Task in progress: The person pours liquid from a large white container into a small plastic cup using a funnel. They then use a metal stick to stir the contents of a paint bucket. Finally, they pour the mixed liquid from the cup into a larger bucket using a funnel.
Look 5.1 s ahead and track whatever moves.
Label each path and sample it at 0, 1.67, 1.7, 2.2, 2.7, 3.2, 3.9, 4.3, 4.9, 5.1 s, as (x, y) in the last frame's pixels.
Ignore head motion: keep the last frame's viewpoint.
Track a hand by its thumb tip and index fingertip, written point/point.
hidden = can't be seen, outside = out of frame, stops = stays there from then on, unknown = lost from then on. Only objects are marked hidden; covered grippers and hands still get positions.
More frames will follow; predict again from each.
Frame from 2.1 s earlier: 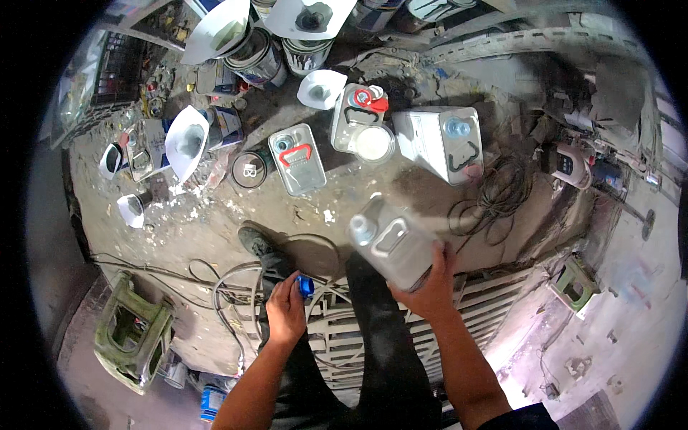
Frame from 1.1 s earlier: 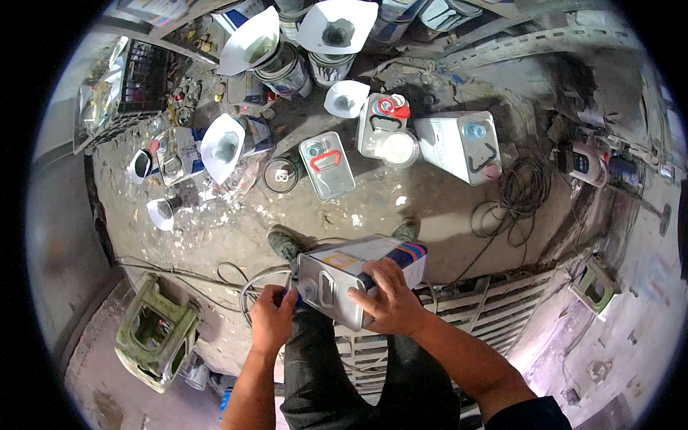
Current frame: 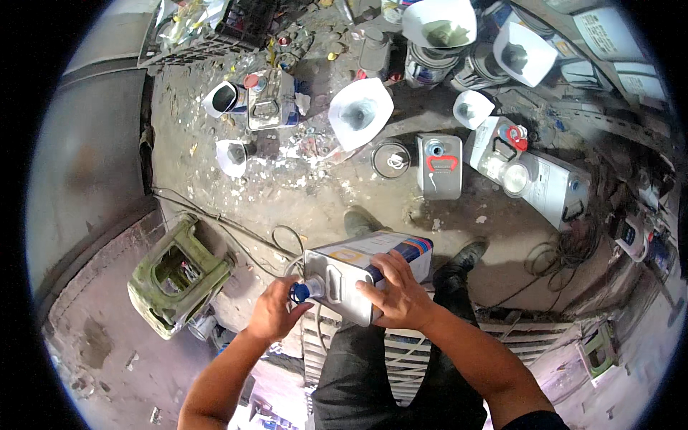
rectangular metal can with blue and white label: (362, 272) (329, 228) (330, 228) (289, 146) (296, 100) (320, 114) stops
blue plastic cap: (299, 291) (249, 248) (252, 246) (264, 129) (288, 81) (289, 83) (289, 83) (289, 83) hidden hidden
left hand: (309, 304)/(297, 281) (286, 227)/(311, 234) (288, 226)/(309, 234) (312, 161)/(263, 149) (321, 118)/(273, 98) (376, 335)/(361, 321) (359, 386)/(349, 375) (323, 395)/(327, 382) (285, 383)/(297, 375) (267, 381)/(281, 373)
right hand: (366, 315)/(359, 286) (308, 278)/(291, 270) (308, 275)/(290, 266) (384, 296)/(379, 275) (420, 338)/(421, 325) (457, 340)/(458, 326) (483, 329)/(508, 317) (274, 373)/(282, 367) (184, 353)/(184, 349) (172, 334)/(172, 333)

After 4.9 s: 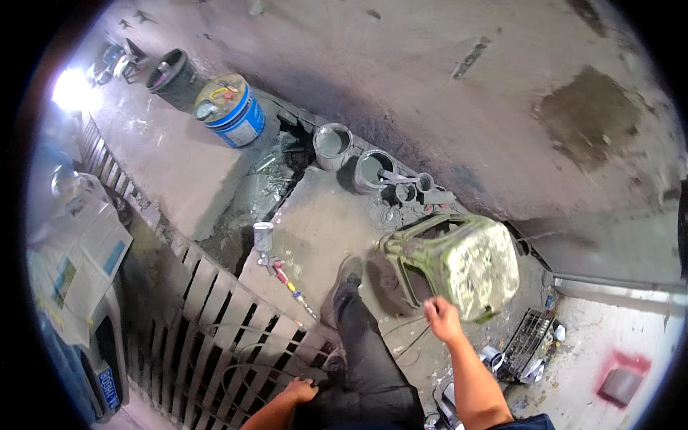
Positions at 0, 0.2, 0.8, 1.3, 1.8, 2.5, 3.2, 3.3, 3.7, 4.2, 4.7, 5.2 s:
paint-coated metal stirring stick: (393, 182) (393, 182) (393, 178) (396, 170) (397, 194) (376, 185) (370, 184) stops
shiny metal stirring stick: (399, 176) (399, 176) (399, 176) (399, 176) (399, 176) (399, 176) (392, 179) (391, 177) (406, 180) (404, 189) (371, 171) (338, 167)
left hand: (320, 389)/(310, 381) (326, 375)/(309, 363) (316, 322)/(306, 312) (299, 310)/(294, 305) (297, 307)/(292, 302) (294, 308)/(292, 303) (296, 306)/(293, 301) (297, 306)/(293, 300) (298, 305)/(295, 300) (295, 305)/(292, 301) (295, 308)/(291, 304) (290, 315)/(288, 309)
right hand: (425, 305)/(427, 308) (421, 216)/(420, 212) (413, 184)/(413, 185) (422, 176)/(424, 180) (418, 218)/(414, 220) (383, 192)/(380, 194) (402, 186)/(402, 184) (402, 183)/(402, 181) (425, 188)/(422, 191) (426, 209)/(421, 209) (376, 206)/(383, 199) (334, 205)/(346, 191)

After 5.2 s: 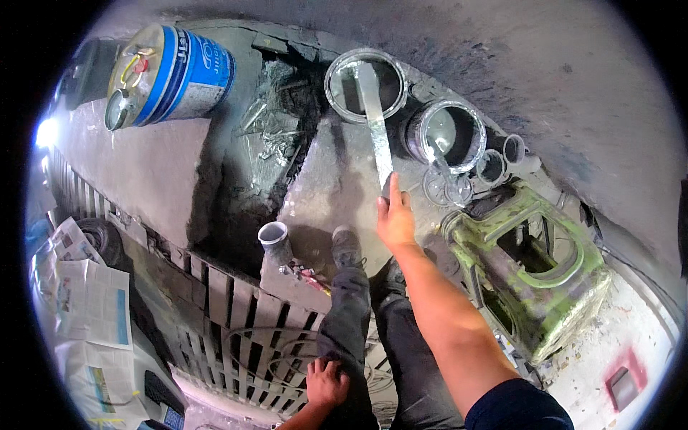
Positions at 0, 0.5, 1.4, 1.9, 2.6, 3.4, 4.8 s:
shiny metal stirring stick: (377, 129) (391, 186) (373, 146) (364, 167) (381, 147) (385, 198) (433, 306)
right hand: (381, 202)/(398, 175) (397, 255)/(409, 231) (375, 205)/(371, 194) (371, 217)/(367, 229) (389, 215)/(401, 205) (392, 259)/(405, 243) (428, 325)/(421, 316)

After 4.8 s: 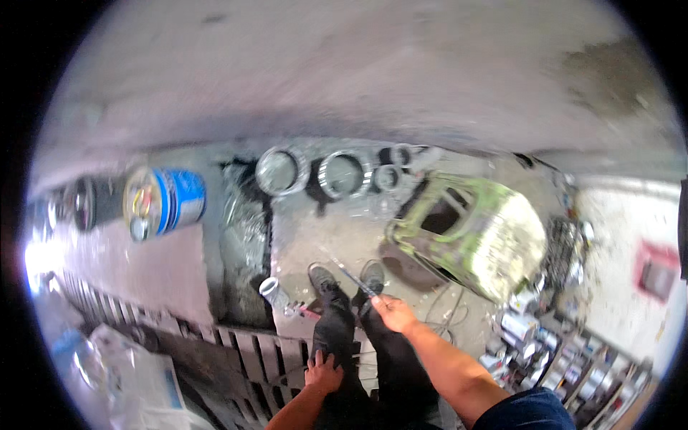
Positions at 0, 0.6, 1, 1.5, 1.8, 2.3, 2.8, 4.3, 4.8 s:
shiny metal stirring stick: (355, 279) (502, 331) (552, 362) (572, 347) (575, 339) (575, 325) (562, 303) (616, 322) (621, 316)
stained white paper piece: hidden hidden hidden (583, 277) (583, 277) (583, 277) (583, 278) (621, 313) (627, 315)
left hand: (340, 368)/(330, 357) (346, 357)/(327, 344) (473, 352)/(466, 337) (533, 314)/(529, 303) (550, 294)/(544, 283) (575, 268)/(572, 264) (577, 264)/(577, 259) (617, 303)/(615, 302) (622, 307)/(620, 311)
right hand: (375, 300)/(375, 298) (491, 382)/(498, 368) (529, 397)/(533, 391) (558, 374)/(557, 374) (566, 361)/(561, 364) (570, 339)/(564, 343) (569, 306)/(560, 311) (615, 324)/(609, 329) (617, 317)/(615, 322)

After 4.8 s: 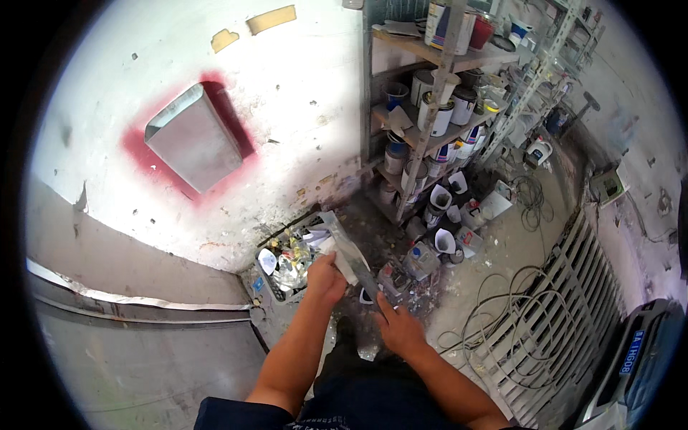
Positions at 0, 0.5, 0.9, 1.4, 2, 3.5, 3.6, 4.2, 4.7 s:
shiny metal stirring stick: (354, 261) (348, 279) (380, 282) (356, 277) (354, 261) (388, 289) (386, 288) (366, 278) (385, 284)
stained white paper piece: (344, 259) (330, 248) (322, 238) (323, 244) (337, 242) (328, 241) (330, 242) (328, 234) (336, 239)
left hand: (333, 251)/(340, 244) (318, 240)/(324, 233) (305, 231)/(313, 222) (305, 236)/(315, 227) (314, 238)/(329, 226) (301, 237)/(314, 226) (300, 237)/(314, 226) (302, 233)/(309, 223) (309, 238)/(315, 224)
right hand: (378, 320)/(381, 297) (376, 336)/(377, 314) (400, 342)/(410, 313) (388, 335)/(391, 309) (384, 319)/(376, 299) (412, 346)/(410, 325) (414, 345)/(413, 324) (415, 347)/(413, 330) (421, 341)/(420, 321)

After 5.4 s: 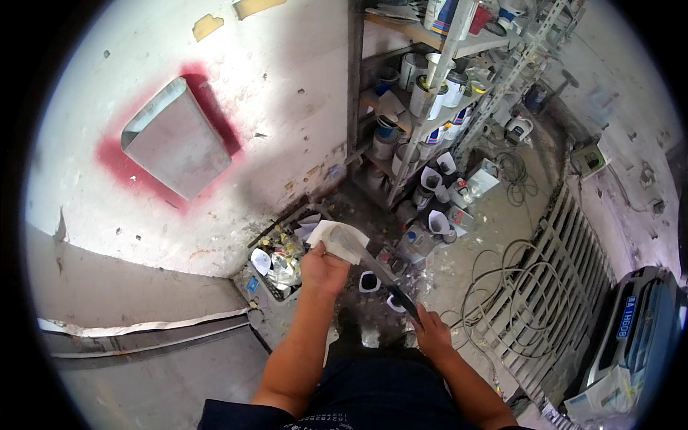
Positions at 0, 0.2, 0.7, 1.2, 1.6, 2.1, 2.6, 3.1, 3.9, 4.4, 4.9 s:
shiny metal stirring stick: (376, 270) (403, 288) (378, 271) (410, 288) (423, 294) (465, 336) (526, 369) (598, 303) (557, 188) (513, 176) (497, 177)
stained white paper piece: (339, 241) (331, 237) (348, 244) (316, 247) (300, 251) (300, 251) (300, 251) (300, 251) hidden hidden hidden
left hand: (320, 241)/(333, 226) (309, 237)/(321, 223) (330, 244)/(344, 232) (298, 249)/(309, 235) (264, 272)/(272, 276) (340, 307)/(338, 311) (414, 311)/(404, 309) (453, 286)/(443, 287) (493, 267)/(482, 269) (483, 232)/(476, 233) (469, 205)/(468, 206)
right hand: (413, 324)/(417, 306) (430, 331)/(431, 315) (417, 318)/(408, 303) (438, 336)/(435, 321) (435, 344)/(436, 331) (465, 360)/(469, 348) (527, 372)/(528, 368) (605, 311)/(604, 311) (565, 189)/(562, 191) (517, 178)/(517, 177) (498, 178)/(498, 177)

